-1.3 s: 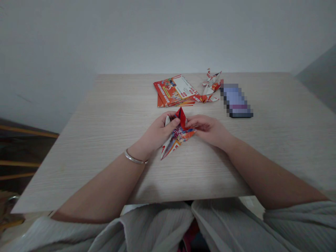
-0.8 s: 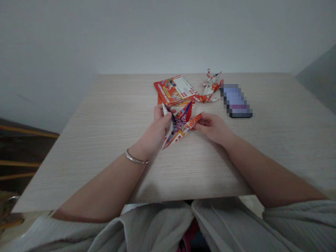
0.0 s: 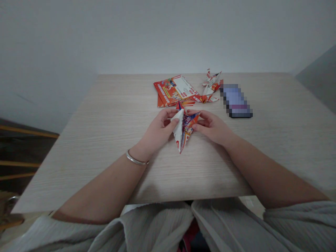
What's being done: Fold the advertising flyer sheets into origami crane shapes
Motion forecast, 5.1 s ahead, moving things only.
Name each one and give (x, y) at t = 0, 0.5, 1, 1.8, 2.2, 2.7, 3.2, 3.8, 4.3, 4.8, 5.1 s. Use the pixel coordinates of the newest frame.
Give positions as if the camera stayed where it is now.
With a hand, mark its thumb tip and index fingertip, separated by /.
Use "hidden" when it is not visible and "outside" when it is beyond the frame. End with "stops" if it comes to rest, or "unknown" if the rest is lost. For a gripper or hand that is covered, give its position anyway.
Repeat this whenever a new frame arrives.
partly folded colorful flyer origami: (184, 127) (186, 129) (186, 131) (189, 127) (187, 125) (186, 121) (187, 123) (186, 114) stops
left hand: (180, 120)/(179, 113) (181, 124)/(181, 117) (180, 131)/(183, 122) (183, 129)/(182, 128) (181, 128)/(180, 117) (177, 124)/(179, 117) (177, 123)/(181, 115) (174, 113)/(174, 112) (170, 110)/(171, 104) (176, 116)/(174, 110) (176, 118)/(176, 107)
right hand: (190, 128)/(187, 116) (191, 124)/(186, 118) (190, 127)/(196, 123) (193, 125)/(195, 124) (192, 125)/(196, 120) (191, 123)/(198, 119) (193, 122)/(199, 124) (195, 119)/(199, 121) (194, 117)/(199, 119) (198, 115)/(205, 104) (189, 123)/(189, 116)

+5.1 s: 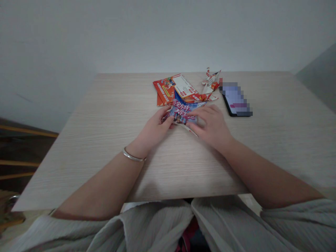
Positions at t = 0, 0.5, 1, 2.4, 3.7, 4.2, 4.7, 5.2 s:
partly folded colorful flyer origami: (183, 112) (189, 110) (188, 114) (187, 114) (184, 123) (182, 123) (184, 124) (185, 126)
left hand: (174, 117)/(175, 106) (183, 126)/(184, 110) (183, 130)/(182, 112) (175, 125)/(177, 122) (176, 127)/(178, 123) (179, 130)/(178, 122) stops
right hand: (188, 122)/(187, 115) (184, 127)/(181, 128) (188, 126)/(183, 127) (193, 124)/(190, 122) (193, 126)/(190, 121) (188, 129)/(186, 123) stops

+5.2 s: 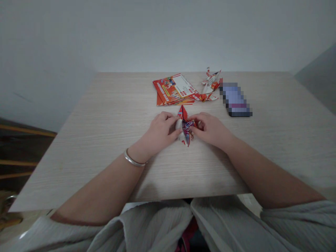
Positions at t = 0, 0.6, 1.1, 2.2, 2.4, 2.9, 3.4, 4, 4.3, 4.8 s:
left hand: (181, 130)/(180, 121) (178, 131)/(179, 124) (178, 134)/(180, 127) (181, 134)/(182, 122) (180, 135)/(182, 122) (176, 133)/(179, 123) (179, 133)/(181, 121) (184, 128)/(183, 122) (191, 148)/(186, 118) (188, 133)/(181, 116)
right hand: (190, 128)/(186, 122) (189, 136)/(189, 127) (189, 134)/(190, 128) (186, 137)/(185, 123) (187, 137)/(185, 123) (193, 131)/(191, 127) (191, 132)/(189, 126) (187, 131)/(188, 125) stops

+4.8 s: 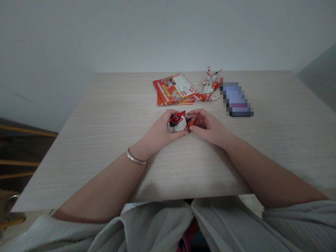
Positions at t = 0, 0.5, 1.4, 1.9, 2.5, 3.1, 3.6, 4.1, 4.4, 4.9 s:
partly folded colorful flyer origami: (180, 122) (178, 116) (180, 117) (179, 117) (180, 116) (183, 114) (186, 113) (183, 115) (184, 118) (182, 119)
left hand: (189, 133)/(181, 116) (190, 121)/(184, 111) (194, 132)/(190, 116) (192, 129)/(190, 119) (183, 118)/(187, 114) (183, 122)/(179, 105) (179, 124)/(182, 107) (189, 129)/(179, 109) (189, 130)/(176, 113) (183, 130)/(182, 115)
right hand: (188, 129)/(187, 116) (186, 126)/(193, 118) (188, 117)/(193, 111) (189, 123)/(180, 109) (190, 117)/(186, 105) (190, 116)/(188, 111) (187, 121)/(189, 112) (188, 123)/(191, 117) (186, 126)/(188, 105) (186, 129)/(181, 115)

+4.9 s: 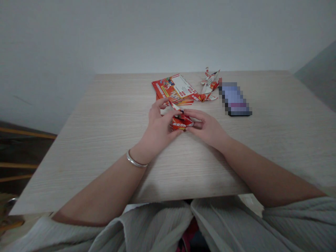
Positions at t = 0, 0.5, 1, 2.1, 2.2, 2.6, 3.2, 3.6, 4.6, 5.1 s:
partly folded colorful flyer origami: (181, 120) (186, 116) (187, 114) (182, 119) (182, 119) (179, 125) (177, 125) (174, 119) (176, 120) (178, 120)
left hand: (182, 131)/(181, 116) (184, 133)/(182, 121) (186, 134)/(181, 126) (190, 131)/(187, 110) (191, 134)/(187, 107) (191, 136)/(186, 104) (189, 132)/(180, 111) (187, 126)/(176, 113) (187, 122)/(178, 112) (182, 123)/(180, 117)
right hand: (186, 130)/(180, 116) (189, 117)/(188, 116) (193, 109)/(201, 113) (188, 121)/(190, 121) (188, 122)/(189, 121) (186, 125)/(184, 124) (185, 125)/(180, 126) (184, 127)/(179, 120) (180, 124)/(178, 116) (182, 123)/(178, 116)

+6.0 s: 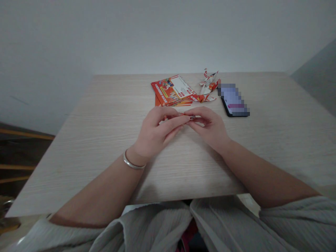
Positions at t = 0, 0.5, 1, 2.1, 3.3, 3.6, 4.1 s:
partly folded colorful flyer origami: (185, 118) (181, 118) (181, 120) (183, 121) (173, 137) (176, 135) (177, 134)
left hand: (181, 126)/(188, 119) (183, 126)/(183, 118) (183, 126)/(184, 122) (178, 123)/(176, 127) (179, 125)/(182, 125) stops
right hand: (187, 123)/(183, 116) (191, 121)/(191, 122) (192, 121)/(188, 123) (189, 122)/(186, 121) (186, 128)/(185, 130) stops

